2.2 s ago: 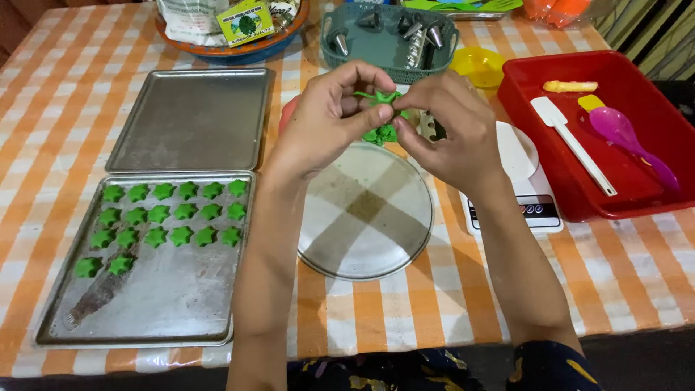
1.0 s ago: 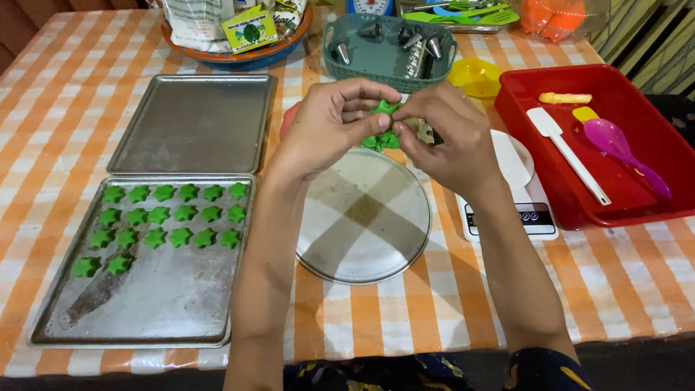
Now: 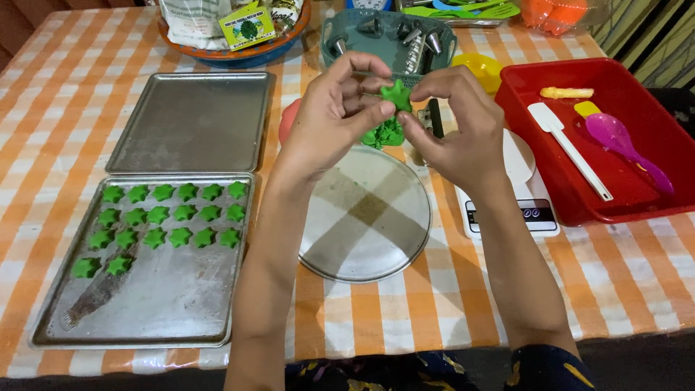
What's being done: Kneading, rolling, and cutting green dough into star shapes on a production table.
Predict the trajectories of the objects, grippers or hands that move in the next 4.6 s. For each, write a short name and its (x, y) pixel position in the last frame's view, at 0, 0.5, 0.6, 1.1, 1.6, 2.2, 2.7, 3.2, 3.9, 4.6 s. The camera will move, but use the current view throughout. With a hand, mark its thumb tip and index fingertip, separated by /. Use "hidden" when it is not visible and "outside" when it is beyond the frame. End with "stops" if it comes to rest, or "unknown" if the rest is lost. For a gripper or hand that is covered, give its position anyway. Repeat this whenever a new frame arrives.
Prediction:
green dough star: (396, 96) (404, 89) (402, 92) (402, 98) (402, 101) (379, 79) (127, 220) (146, 257) (153, 266) (146, 264)
left hand: (394, 106)/(387, 78) (381, 97)/(394, 84) (386, 103)/(393, 84) (389, 101)/(393, 91) (391, 106)/(393, 96) (370, 83)/(393, 64) (116, 227)/(123, 209) (151, 266)/(149, 254) (135, 260)/(142, 255) (151, 270)/(140, 257)
right hand: (402, 107)/(415, 96) (414, 96)/(422, 88) (413, 99)/(420, 92) (410, 105)/(418, 98) (411, 104)/(417, 101) (482, 74)/(471, 72) (504, 75)/(490, 71) (503, 84)/(486, 83) (477, 98)/(468, 93) (464, 107)/(457, 96)

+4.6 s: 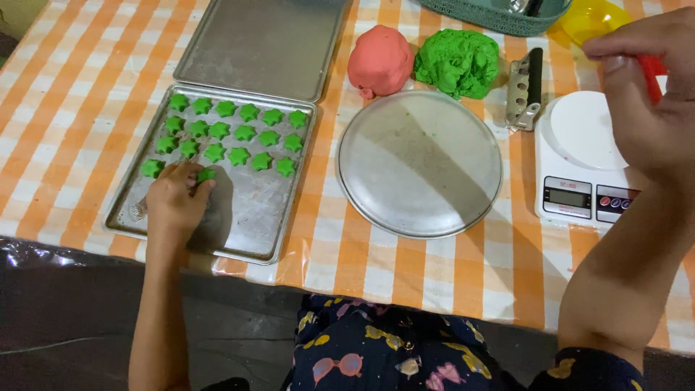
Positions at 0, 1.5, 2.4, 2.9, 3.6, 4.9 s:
large rough lump of green dough: (457, 63) (460, 58) (452, 55) (454, 53) (472, 4) (467, 61)
left hand: (209, 183)/(200, 168) (457, 95)/(476, 53) (461, 68)/(491, 42) (488, 94)/(496, 28) outside (447, 87)/(453, 70)
right hand: (608, 53)/(602, 38) outside/(683, 9) outside/(685, 171) (690, 154)/(688, 157) (690, 151)/(685, 152) outside/(682, 156)

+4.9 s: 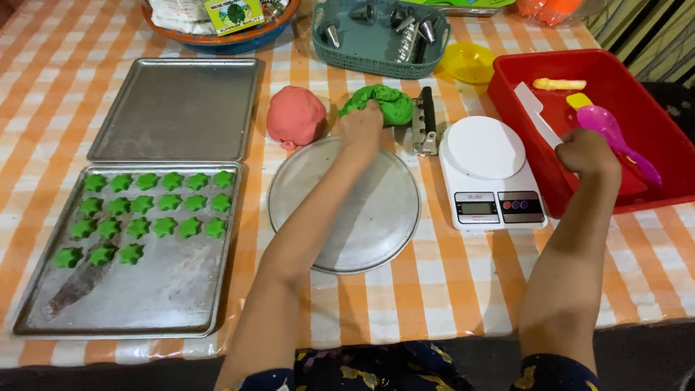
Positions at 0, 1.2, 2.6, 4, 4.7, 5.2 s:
white spatula: (544, 126) (543, 125) (553, 119) (422, 81) (381, 107) (387, 116)
left hand: (366, 130)/(367, 115) (369, 103)/(377, 109) (409, 141)/(410, 83) (375, 135)/(369, 92) (360, 111)/(363, 105) (362, 121)/(363, 112)
right hand: (568, 156)/(558, 159) (565, 154)/(555, 159) (567, 147)/(558, 142) (443, 143)/(436, 125) (395, 150)/(392, 115) (404, 159)/(398, 128)

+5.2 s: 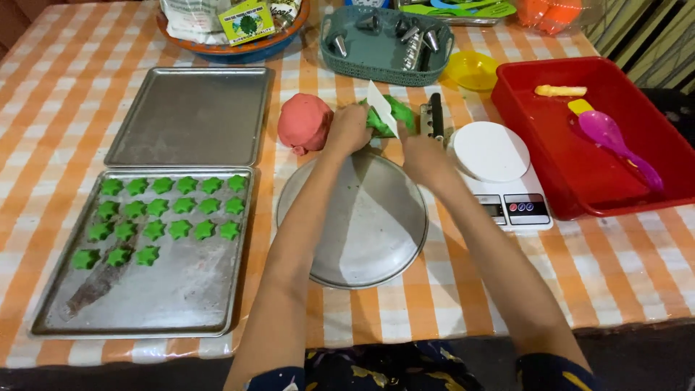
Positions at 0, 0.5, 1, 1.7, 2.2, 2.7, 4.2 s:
white spatula: (391, 122) (381, 122) (389, 127) (551, 144) (562, 142) stops
handful of green dough: hidden hidden (337, 110) (353, 78) (343, 77) (348, 73) (371, 80)
left hand: (366, 127)/(367, 118) (368, 132)/(367, 121) (350, 101)/(350, 101) (364, 77)/(359, 69) (354, 73)/(347, 65) (367, 75)/(342, 59) (377, 73)/(371, 75)
right hand: (408, 163)/(402, 133) (403, 158)/(395, 130) (399, 144)/(398, 128) (574, 150)/(573, 168) (513, 200)/(517, 184) (519, 188)/(520, 185) (390, 135)/(388, 105)

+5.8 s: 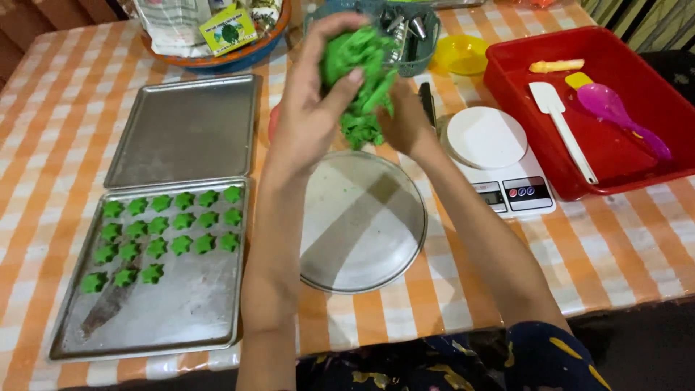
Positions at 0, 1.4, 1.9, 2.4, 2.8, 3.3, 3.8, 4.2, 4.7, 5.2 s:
large rough lump of green dough: (364, 126) (336, 142) stops
handful of green dough: (356, 67) hidden hidden hidden (369, 110) (361, 149) (381, 126) (373, 135) (358, 84) (363, 125)
left hand: (364, 70)/(364, 26) (194, 65)/(177, 29) (225, 61)/(230, 33) (222, 57)/(232, 30) (395, 94)/(364, 101) (353, 76)/(348, 98) (397, 118)/(380, 103) (386, 159)/(369, 111) (347, 95)/(342, 52) (342, 67)/(360, 105)
right hand: (378, 108)/(382, 84) (321, 169)/(324, 173) (302, 169)/(303, 159) (312, 174)/(312, 174) (412, 67)/(382, 95) (380, 75)/(371, 114) (409, 58)/(402, 112) (406, 50)/(387, 107) (388, 75)/(370, 63) (410, 84)/(376, 109)

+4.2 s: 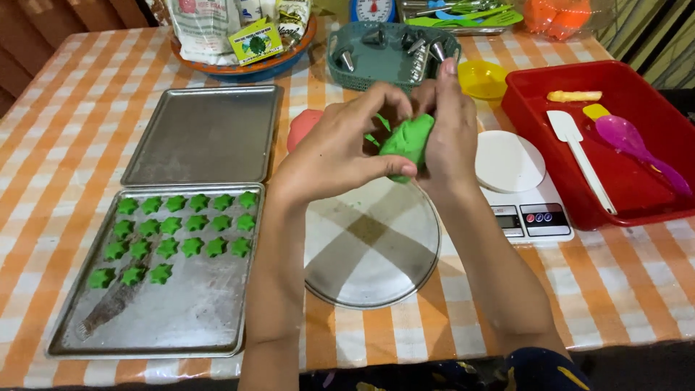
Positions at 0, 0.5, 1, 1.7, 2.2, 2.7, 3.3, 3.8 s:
handful of green dough: (406, 146) (398, 94) (398, 135) (395, 123) (385, 155) (390, 164) (400, 132) (391, 111)
left hand: (419, 171)/(405, 121) (390, 103)/(386, 61) (387, 75)/(396, 115) (397, 85)/(411, 88) (386, 72)/(394, 120) (386, 77)/(412, 86) (405, 139)/(408, 117) (364, 116)/(392, 75)
right hand: (448, 64)/(421, 119) (429, 87)/(406, 75) (449, 98)/(410, 120) (480, 94)/(441, 94) (428, 104)/(403, 151) (411, 99)/(406, 140) (405, 95)/(396, 67) (377, 107)/(373, 55)

